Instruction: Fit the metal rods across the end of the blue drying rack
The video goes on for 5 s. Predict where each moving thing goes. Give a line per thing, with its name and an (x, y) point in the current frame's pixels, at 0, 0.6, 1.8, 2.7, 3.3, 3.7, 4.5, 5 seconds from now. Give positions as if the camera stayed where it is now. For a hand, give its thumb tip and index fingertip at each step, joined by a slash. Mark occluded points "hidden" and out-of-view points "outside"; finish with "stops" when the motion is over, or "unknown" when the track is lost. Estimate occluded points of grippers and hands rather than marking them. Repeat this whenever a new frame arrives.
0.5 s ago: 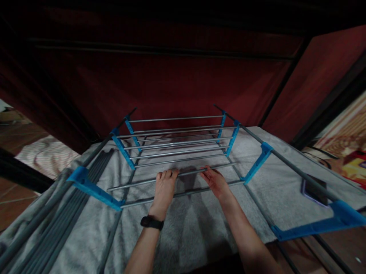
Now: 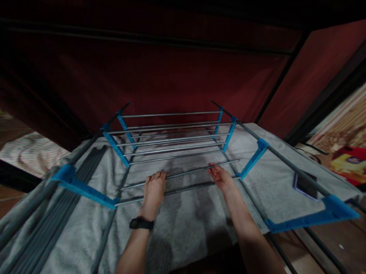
silver metal rod: (182, 174) (190, 174) (189, 175) (182, 175) (184, 173) (178, 177) (186, 184) (189, 187)
left hand: (160, 180)/(166, 176) (164, 183)/(171, 180) (169, 183)/(177, 178) (169, 180)/(171, 178) (159, 180)/(163, 178) (154, 187)/(160, 181) (160, 191)/(166, 188) (169, 192)/(173, 187)
right hand: (213, 166)/(215, 165) (216, 168)/(218, 167) (216, 168)/(216, 166) (217, 164)/(219, 163) (222, 160)/(226, 165) (220, 163)/(224, 166) (231, 180)/(232, 178) (234, 185)/(237, 182)

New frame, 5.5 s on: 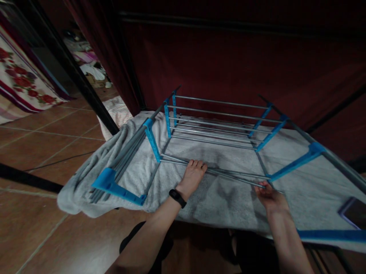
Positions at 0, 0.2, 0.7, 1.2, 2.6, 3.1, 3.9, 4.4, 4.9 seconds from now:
silver metal rod: (213, 170) (215, 174) (218, 174) (213, 178) (216, 176) stops
left hand: (201, 171)/(206, 168) (201, 173)/(205, 171) (200, 174)/(204, 171) (194, 178)/(201, 175) (197, 174)/(202, 174) (199, 176)/(201, 176) stops
right hand: (264, 188)/(268, 184) (264, 190)/(268, 185) (262, 184)/(266, 181) (258, 186)/(263, 182) (258, 185)/(265, 177) stops

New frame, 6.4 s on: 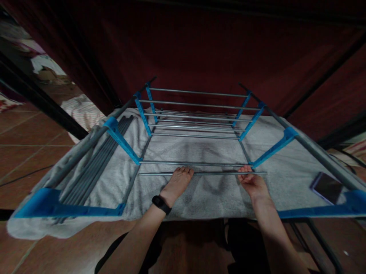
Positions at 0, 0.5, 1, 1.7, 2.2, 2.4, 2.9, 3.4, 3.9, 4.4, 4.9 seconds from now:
silver metal rod: (202, 174) (202, 174) (202, 174) (201, 173) (201, 173) (200, 173) (200, 173) (200, 173) (199, 170) stops
left hand: (187, 176)/(191, 175) (187, 176)/(192, 175) (187, 176)/(192, 176) (185, 175)/(191, 174) (185, 175)/(191, 174) (185, 175)/(191, 174) (185, 175)/(191, 174) (184, 175)/(191, 174) (187, 171)/(189, 171) (187, 170)/(189, 171) (187, 170)/(189, 167)

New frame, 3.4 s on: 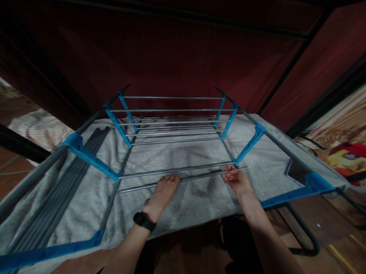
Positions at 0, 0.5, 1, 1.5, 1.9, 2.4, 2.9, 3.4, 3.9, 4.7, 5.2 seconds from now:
silver metal rod: (187, 179) (185, 176) (185, 176) (183, 174) (181, 173) (183, 173) (184, 175) (188, 176) (188, 176) (181, 173) (182, 173)
left hand: (171, 184)/(178, 181) (173, 179)/(175, 179) (173, 178)/(175, 178) (173, 178)/(175, 174) (170, 177)/(171, 176) (171, 177)/(172, 176) (168, 180)/(171, 179) (168, 181)/(173, 181) (167, 181)/(173, 179) (163, 178)/(166, 175) (167, 179)/(170, 177)
right hand: (229, 174)/(233, 168) (229, 175)/(233, 166) (229, 176)/(233, 166) (228, 175)/(232, 166) (227, 172)/(231, 165) (228, 171)/(232, 164) (232, 167)/(234, 164) (237, 171)/(237, 165) (237, 169)/(237, 165) (230, 160)/(230, 162) (223, 155)/(225, 160)

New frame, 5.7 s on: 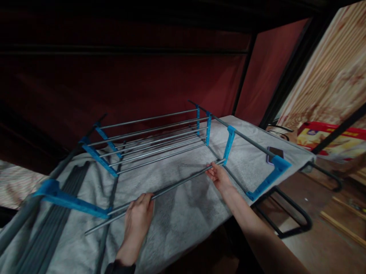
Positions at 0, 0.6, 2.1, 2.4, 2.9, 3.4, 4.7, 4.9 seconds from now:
silver metal rod: (172, 188) (180, 182) (164, 179) (149, 179) (112, 179) (78, 151) (164, 191) (162, 193)
left hand: (150, 200)/(153, 197) (131, 197)/(131, 190) (146, 182)/(143, 180) (154, 180)/(152, 177) (154, 181)/(150, 171) (122, 182)/(117, 167) (157, 198)/(161, 193) (156, 199)/(161, 194)
right hand: (211, 163)/(213, 165) (222, 166)/(222, 164) (217, 172)/(217, 169) (208, 174)/(209, 171) (189, 184)/(186, 186) (192, 183)/(189, 181) (200, 175)/(199, 170) (202, 174)/(203, 170)

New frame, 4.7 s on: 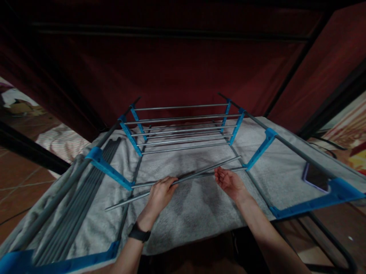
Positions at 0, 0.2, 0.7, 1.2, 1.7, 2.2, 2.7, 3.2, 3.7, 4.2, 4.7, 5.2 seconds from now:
silver metal rod: (182, 180) (180, 181) (181, 181) (184, 182) (183, 180) (182, 180) (183, 180) (186, 179) stops
right hand: (220, 173)/(220, 169) (222, 173)/(225, 169) (225, 171)/(226, 166) (225, 172)/(226, 167) (226, 172)/(227, 168) (227, 171)/(228, 167) (227, 171)/(228, 167) (228, 167)/(232, 168) (232, 168)/(235, 167) stops

